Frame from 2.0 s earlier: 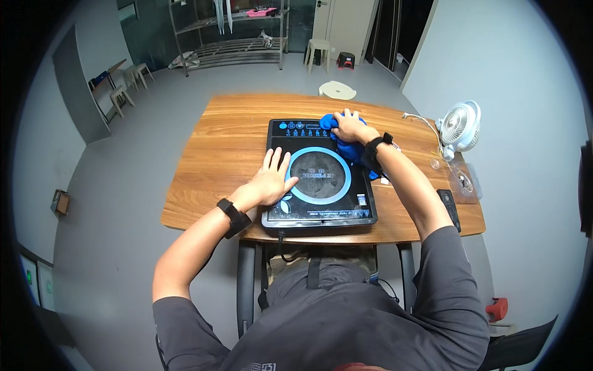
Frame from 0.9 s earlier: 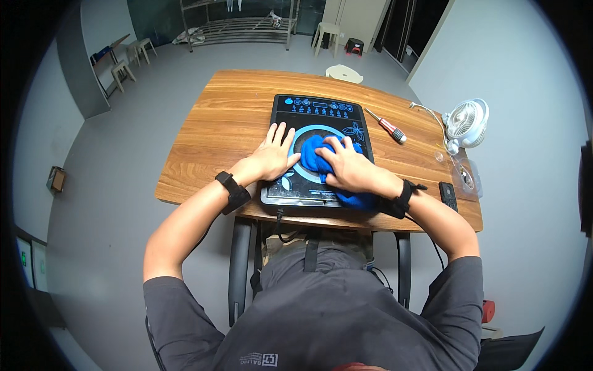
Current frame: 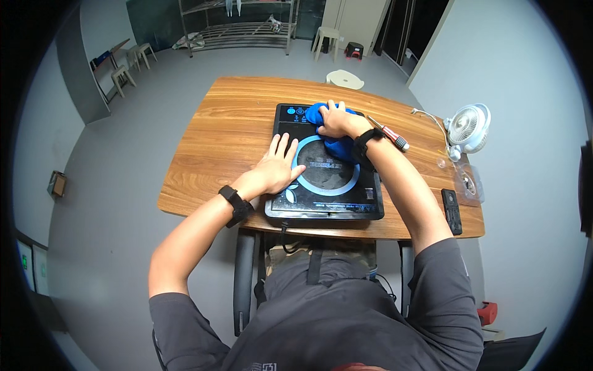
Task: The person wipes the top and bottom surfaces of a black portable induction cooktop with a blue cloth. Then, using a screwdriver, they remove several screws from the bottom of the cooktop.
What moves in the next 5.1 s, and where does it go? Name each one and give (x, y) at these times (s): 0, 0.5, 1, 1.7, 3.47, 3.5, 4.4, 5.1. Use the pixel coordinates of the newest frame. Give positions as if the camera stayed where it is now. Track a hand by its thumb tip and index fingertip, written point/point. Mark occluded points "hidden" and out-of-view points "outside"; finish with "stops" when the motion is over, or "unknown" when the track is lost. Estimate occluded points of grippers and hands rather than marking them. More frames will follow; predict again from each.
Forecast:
blue cloth: (335, 134) (330, 141) (340, 185) (348, 188) (306, 129) (306, 128) (309, 134) (310, 137)
right hand: (318, 132)/(324, 112) (319, 148)/(313, 123) (333, 198)/(319, 168) (347, 205)/(335, 176) (284, 130)/(272, 119) (282, 131)/(271, 120) (282, 136)/(273, 126) (279, 145)/(268, 134)

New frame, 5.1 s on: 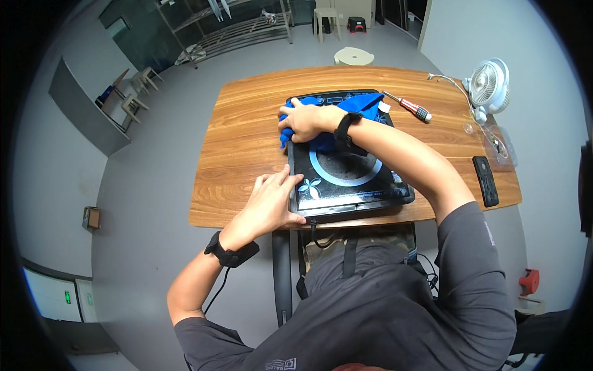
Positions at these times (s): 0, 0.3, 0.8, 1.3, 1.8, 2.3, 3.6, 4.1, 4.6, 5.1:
black portable induction cooktop: (345, 156) (345, 156) (345, 156) (345, 156) (345, 156) (345, 156) (345, 156) (347, 151) (354, 147) (350, 143)
blue cloth: (324, 125) (332, 144) (352, 170) (368, 180) (392, 186) (407, 170) (430, 164) (435, 171) stops
left hand: (300, 224)/(297, 174) (297, 221)/(285, 172) (295, 223)/(284, 157) (301, 180)/(301, 151) (318, 171)/(312, 143) (323, 181)/(313, 145) unknown
right hand: (294, 141)/(281, 131) (303, 173)/(283, 164) (316, 217)/(291, 215) (330, 217)/(303, 217) (351, 216)/(327, 210) (394, 168)/(376, 158) (391, 127)/(400, 131) (385, 131)/(394, 147) (395, 111)/(403, 124) (365, 82)/(383, 99)

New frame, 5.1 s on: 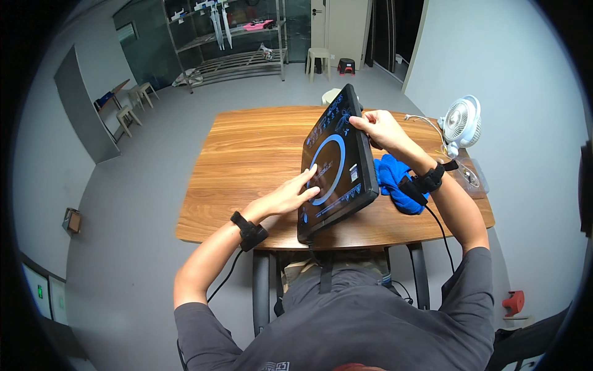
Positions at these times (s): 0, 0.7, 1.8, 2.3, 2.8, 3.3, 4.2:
black portable induction cooktop: (334, 167) (291, 161) (302, 178) (309, 182) (312, 182) stops
blue cloth: (397, 184) (397, 184) (364, 205) (366, 215) (368, 206) (367, 165) (350, 142)
left hand: (318, 189)/(314, 165) (260, 135)/(271, 121) (271, 186)/(263, 187) (284, 194)/(255, 190) (289, 202)/(260, 180) (299, 205)/(266, 179) (301, 204)/(267, 183)
right hand: (349, 118)/(363, 133) (280, 130)/(276, 125) (352, 193)/(355, 175) (349, 206)/(361, 178) (353, 185)/(362, 168) (351, 137)/(361, 130) (332, 125)/(339, 119)

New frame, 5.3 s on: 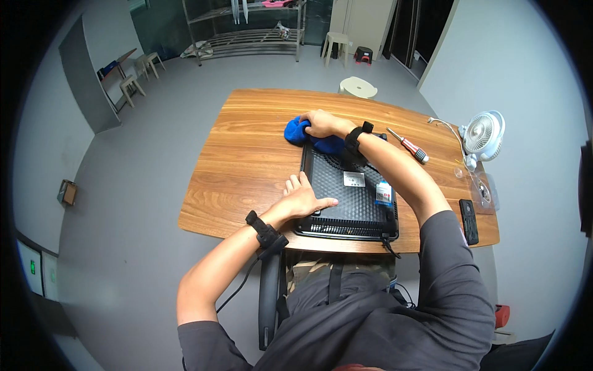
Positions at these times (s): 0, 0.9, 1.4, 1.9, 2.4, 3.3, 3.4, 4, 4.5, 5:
blue cloth: (315, 137) (344, 170) (339, 152) (340, 152) (341, 148) (356, 157) (358, 165) (374, 167) (372, 159) (376, 185)
left hand: (337, 206)/(298, 173) (334, 203)/(297, 173) (333, 204)/(294, 174) (331, 205)/(293, 175) (333, 204)/(294, 175) (334, 204)/(295, 175) (333, 204)/(295, 175) (330, 203)/(295, 174) (327, 198)/(291, 168) (328, 199)/(290, 168)
right hand: (306, 131)/(297, 123) (340, 195)/(329, 172) (328, 154)/(323, 135) (323, 154)/(316, 140) (322, 145)/(329, 134) (339, 167)/(348, 138) (344, 176)/(351, 147) (354, 156)/(361, 139) (350, 145)/(355, 130) (367, 204)/(365, 172)

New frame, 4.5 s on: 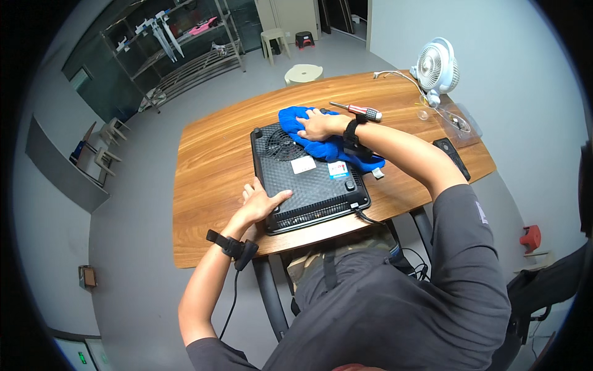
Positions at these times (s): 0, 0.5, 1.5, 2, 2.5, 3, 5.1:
blue cloth: (325, 139) (327, 165) (343, 150) (345, 187) (340, 188) (323, 187) (279, 207)
left hand: (290, 194)/(252, 180) (291, 195)/(251, 180) (291, 193)/(252, 179) (290, 195)/(252, 181) (291, 194)/(252, 181) (293, 194)/(254, 181) (263, 233)/(266, 201)
right hand: (296, 136)/(298, 119) (328, 185)/(316, 155) (322, 153)/(330, 125) (357, 211)/(336, 166) (371, 204)/(335, 175) (369, 178)/(337, 177) (298, 219)/(266, 196)

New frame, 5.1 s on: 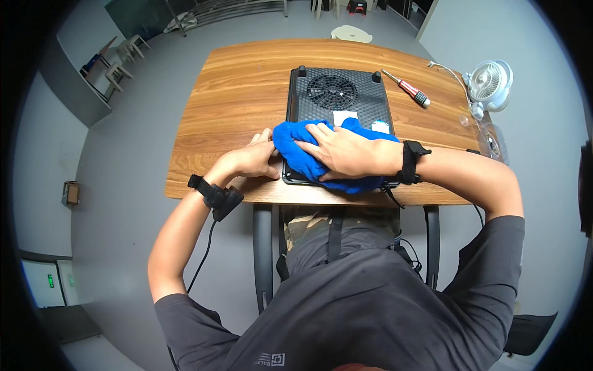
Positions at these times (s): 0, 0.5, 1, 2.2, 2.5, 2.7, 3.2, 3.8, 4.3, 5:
blue cloth: (326, 156) (319, 155) (317, 150) (418, 108) (443, 139) (459, 142) stops
screwdriver with red and white handle: (408, 89) (408, 89) (408, 89) (408, 89) (408, 89) (408, 89) (405, 89) (443, 96) (437, 162) (428, 160)
left hand: (274, 179)/(286, 146) (269, 172)/(278, 144) (266, 169)/(276, 153) (273, 168)/(288, 135) (277, 170)/(286, 134) (275, 170)/(284, 135) (274, 168)/(286, 133) (271, 165)/(284, 133) (272, 155)/(281, 132) (390, 164)/(397, 149)
right hand: (319, 175)/(293, 139) (305, 175)/(285, 163) (304, 173)/(286, 162) (403, 105)/(393, 92) (431, 138)/(422, 124) (445, 147)/(437, 129) (410, 99)/(413, 92) (450, 89)/(450, 84) (430, 161)/(429, 151) (417, 162)/(418, 150)

